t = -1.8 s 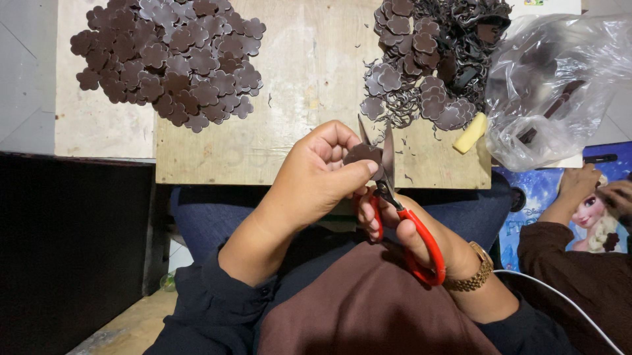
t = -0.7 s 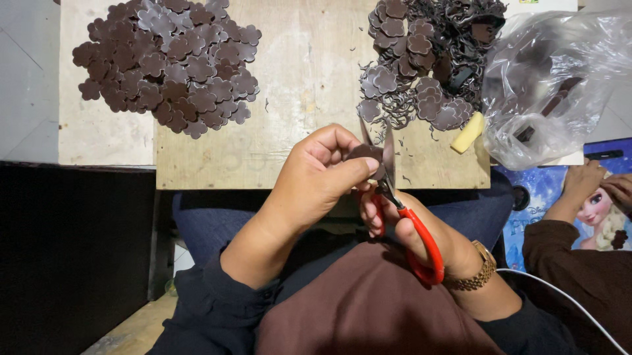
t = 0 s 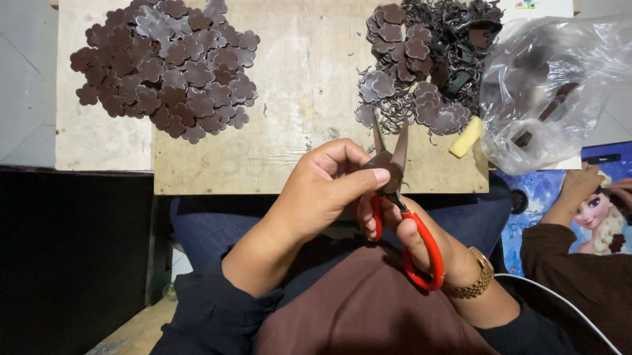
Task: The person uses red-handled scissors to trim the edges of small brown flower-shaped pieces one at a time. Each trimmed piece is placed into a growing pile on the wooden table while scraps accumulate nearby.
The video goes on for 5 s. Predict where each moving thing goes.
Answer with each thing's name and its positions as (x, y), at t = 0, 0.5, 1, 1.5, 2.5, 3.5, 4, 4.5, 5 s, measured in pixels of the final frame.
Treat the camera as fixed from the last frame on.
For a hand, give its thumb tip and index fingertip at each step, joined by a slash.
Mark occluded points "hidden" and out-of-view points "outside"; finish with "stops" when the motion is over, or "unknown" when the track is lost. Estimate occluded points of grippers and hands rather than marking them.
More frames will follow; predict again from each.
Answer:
brown flower-shaped piece: (382, 172) (381, 169) (377, 168) (367, 166) (352, 155) stops
left hand: (378, 174)/(368, 174) (376, 170)/(369, 170) (372, 162)/(374, 163) (366, 160)/(366, 161) (360, 162)/(356, 153) stops
right hand: (411, 226)/(368, 224) (405, 213)/(376, 219) (407, 212)/(382, 220) (400, 212)/(380, 223) (393, 214)/(382, 226) (396, 222)/(361, 217) (397, 218)/(366, 221) (398, 227)/(368, 227) (391, 218)/(377, 226)

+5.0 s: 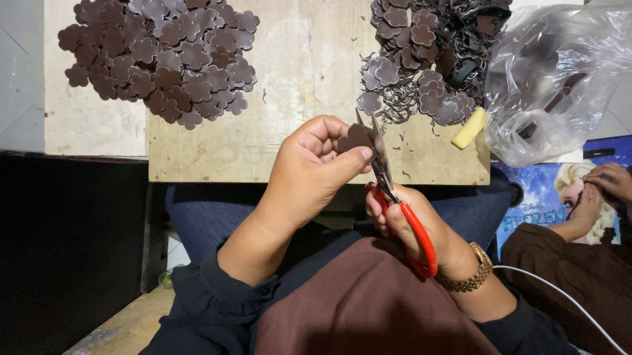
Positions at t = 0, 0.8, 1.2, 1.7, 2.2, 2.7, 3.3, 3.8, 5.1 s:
brown flower-shaped piece: (357, 142) (358, 144) (359, 144) (360, 146) (371, 159) (372, 158) (376, 160) (374, 158) (366, 152)
left hand: (363, 151)/(356, 140) (361, 154)/(346, 130) (362, 152)/(346, 130) (364, 156)/(349, 139) (372, 167)/(365, 162) (365, 155)/(360, 148) (373, 160)/(369, 153) (375, 152)/(372, 147) (363, 147)/(364, 143)
right hand: (392, 207)/(376, 216) (405, 218)/(376, 218) (402, 213)/(381, 219) (405, 222)/(374, 219) (413, 227)/(362, 217) (412, 227)/(362, 214) (413, 217)/(365, 203) (401, 214)/(368, 207) (401, 204)/(373, 207)

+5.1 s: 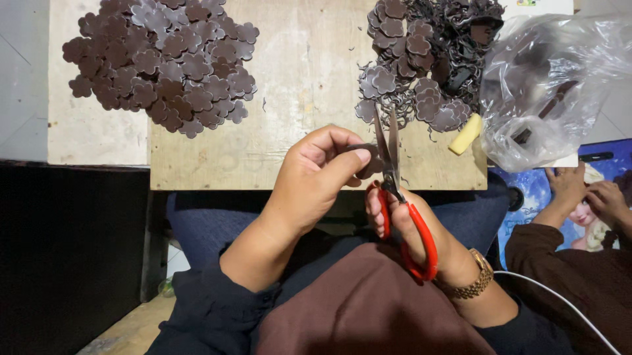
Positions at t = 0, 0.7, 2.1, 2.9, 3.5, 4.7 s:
brown flower-shaped piece: (365, 160) (360, 166) (355, 149) (356, 145) (356, 145) (360, 154)
left hand: (363, 155)/(363, 151) (362, 159)/(361, 161) (361, 154)/(356, 142) (362, 150)/(355, 143) (358, 151)/(351, 139) (360, 158)/(351, 149)
right hand: (401, 211)/(373, 213) (403, 225)/(376, 225) (392, 227)/(367, 217) (394, 211)/(377, 221) (394, 211)/(381, 223) (398, 222)/(380, 226)

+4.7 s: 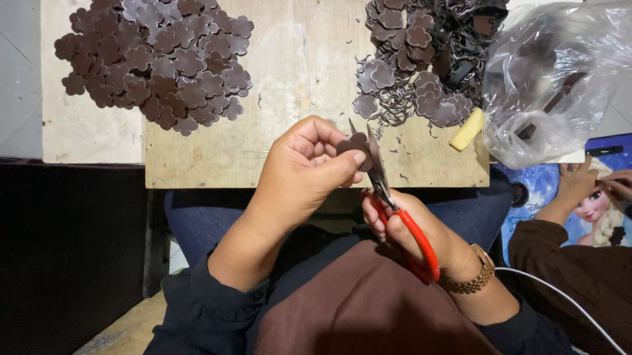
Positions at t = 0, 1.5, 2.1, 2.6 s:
red-handled scissors: (381, 188) (383, 191) (397, 195) (405, 195)
brown flower-shaped piece: (355, 151) (363, 161) (381, 169) (389, 170)
left hand: (356, 155)/(347, 146) (366, 165)/(357, 158) (381, 172)/(378, 172) (384, 171)/(383, 173)
right hand: (394, 222)/(377, 225) (404, 234)/(356, 206) (418, 231)/(369, 212) (425, 224)/(385, 223)

